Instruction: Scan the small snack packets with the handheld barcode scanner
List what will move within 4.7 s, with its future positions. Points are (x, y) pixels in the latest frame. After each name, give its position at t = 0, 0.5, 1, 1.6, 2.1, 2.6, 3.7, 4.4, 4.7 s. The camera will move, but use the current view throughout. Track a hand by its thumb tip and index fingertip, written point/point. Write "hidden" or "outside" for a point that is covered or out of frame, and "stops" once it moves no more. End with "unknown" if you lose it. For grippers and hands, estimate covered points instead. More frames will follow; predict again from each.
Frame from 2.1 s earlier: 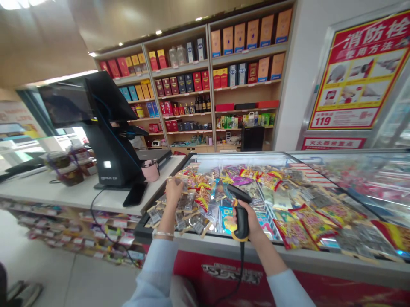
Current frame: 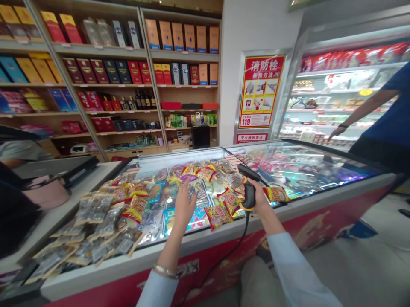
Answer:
black and yellow barcode scanner: (249, 187) (253, 190) (253, 193) (254, 193) (250, 189) (233, 190) (212, 187) (164, 206) (164, 209)
yellow and red snack packet: (229, 201) (229, 201) (232, 200) (227, 197) (209, 183) (192, 170) (155, 167) (118, 180) (120, 180)
left hand: (194, 193)/(190, 178) (217, 200)/(236, 192) (220, 203)/(230, 193) (228, 205)/(224, 191) unknown
right hand: (247, 178)/(244, 181) (253, 183)/(251, 189) (252, 183)/(250, 190) (251, 184)/(251, 190) (248, 180)/(246, 185) (228, 184)/(228, 188) (208, 178)/(208, 184) (162, 196)/(160, 202) (163, 199)/(160, 206)

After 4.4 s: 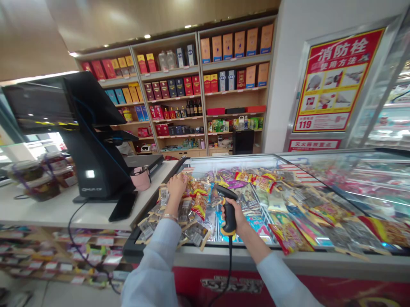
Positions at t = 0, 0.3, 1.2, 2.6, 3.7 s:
black and yellow barcode scanner: (229, 209) (227, 212) (227, 213) (347, 222) (320, 208)
yellow and red snack packet: (290, 237) (290, 237) (290, 237) (292, 239) (251, 182)
left hand: (188, 178)/(182, 175) (189, 178)/(184, 175) (186, 187)/(184, 180) (306, 238)/(301, 218) (259, 183)/(255, 173)
right hand: (226, 198)/(224, 204) (225, 202)/(223, 207) (223, 203)/(222, 208) (339, 209)/(335, 212) (309, 196)/(305, 200)

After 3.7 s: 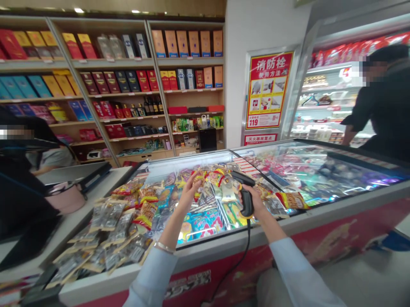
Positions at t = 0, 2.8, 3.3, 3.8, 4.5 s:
black and yellow barcode scanner: (246, 194) (215, 207) (217, 204) (191, 200) (179, 213)
yellow and red snack packet: (197, 181) hidden hidden (124, 192) (109, 211)
right hand: (239, 185)/(237, 189) (208, 203)/(212, 208) (210, 198)/(211, 202) (185, 192)/(185, 196) (175, 204)/(173, 210)

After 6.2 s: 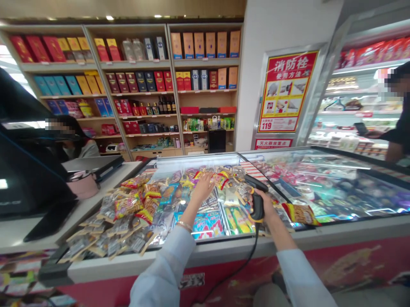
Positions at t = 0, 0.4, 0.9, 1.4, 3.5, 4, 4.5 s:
black and yellow barcode scanner: (257, 198) (258, 199) (259, 199) (258, 199) (211, 203) (211, 205) (210, 207)
yellow and red snack packet: (221, 181) (221, 178) (221, 181) (206, 176) (179, 182) stops
left hand: (214, 181)/(214, 173) (223, 185)/(223, 177) (221, 193)/(223, 180) (211, 177)/(211, 177) (172, 171)/(179, 176) unknown
right hand: (253, 189)/(251, 193) (255, 190)/(254, 194) (256, 190)/(255, 195) (255, 189)/(255, 195) (202, 201)/(209, 210) (202, 203)/(209, 212) (201, 205)/(210, 215)

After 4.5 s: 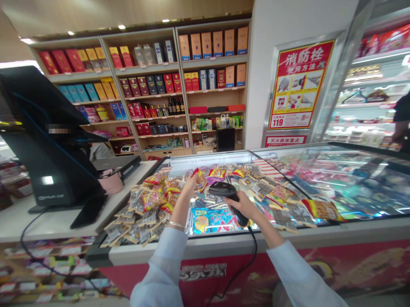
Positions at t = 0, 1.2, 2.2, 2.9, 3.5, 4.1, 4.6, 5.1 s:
black and yellow barcode scanner: (232, 200) (230, 202) (210, 198) (198, 200) (207, 195) (268, 187) (296, 190) (296, 194)
yellow and red snack packet: (199, 179) hidden (156, 177) (150, 184) (154, 181) (154, 181) (154, 181) hidden
right hand: (223, 199)/(232, 209) (224, 201)/(230, 209) (204, 190)/(205, 194) (194, 192)/(194, 198) (203, 187)/(202, 192) (264, 178)/(262, 182) (293, 182)/(291, 187) (294, 185)/(293, 192)

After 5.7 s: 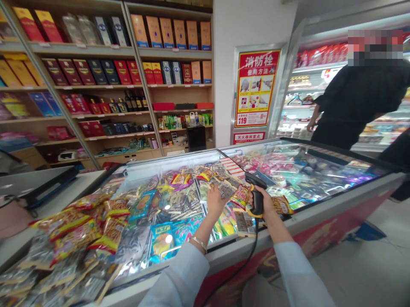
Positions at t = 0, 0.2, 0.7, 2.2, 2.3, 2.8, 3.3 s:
black and yellow barcode scanner: (257, 194) (257, 194) (250, 195) (187, 212) (187, 211) (184, 203) (179, 209)
clear packet of dark snack: (225, 189) (225, 190) (204, 189) (147, 193) (148, 193) (100, 200) (86, 206)
left hand: (228, 199)/(220, 185) (227, 199)/(221, 187) (207, 195)/(201, 185) (151, 200)/(146, 191) (151, 201)/(146, 192) (112, 206)/(112, 192) (103, 209)/(108, 205)
right hand: (254, 186)/(253, 192) (253, 187)/(252, 193) (245, 186)/(245, 193) (181, 203)/(182, 208) (182, 202)/(182, 207) (180, 194)/(178, 198) (174, 200)/(173, 205)

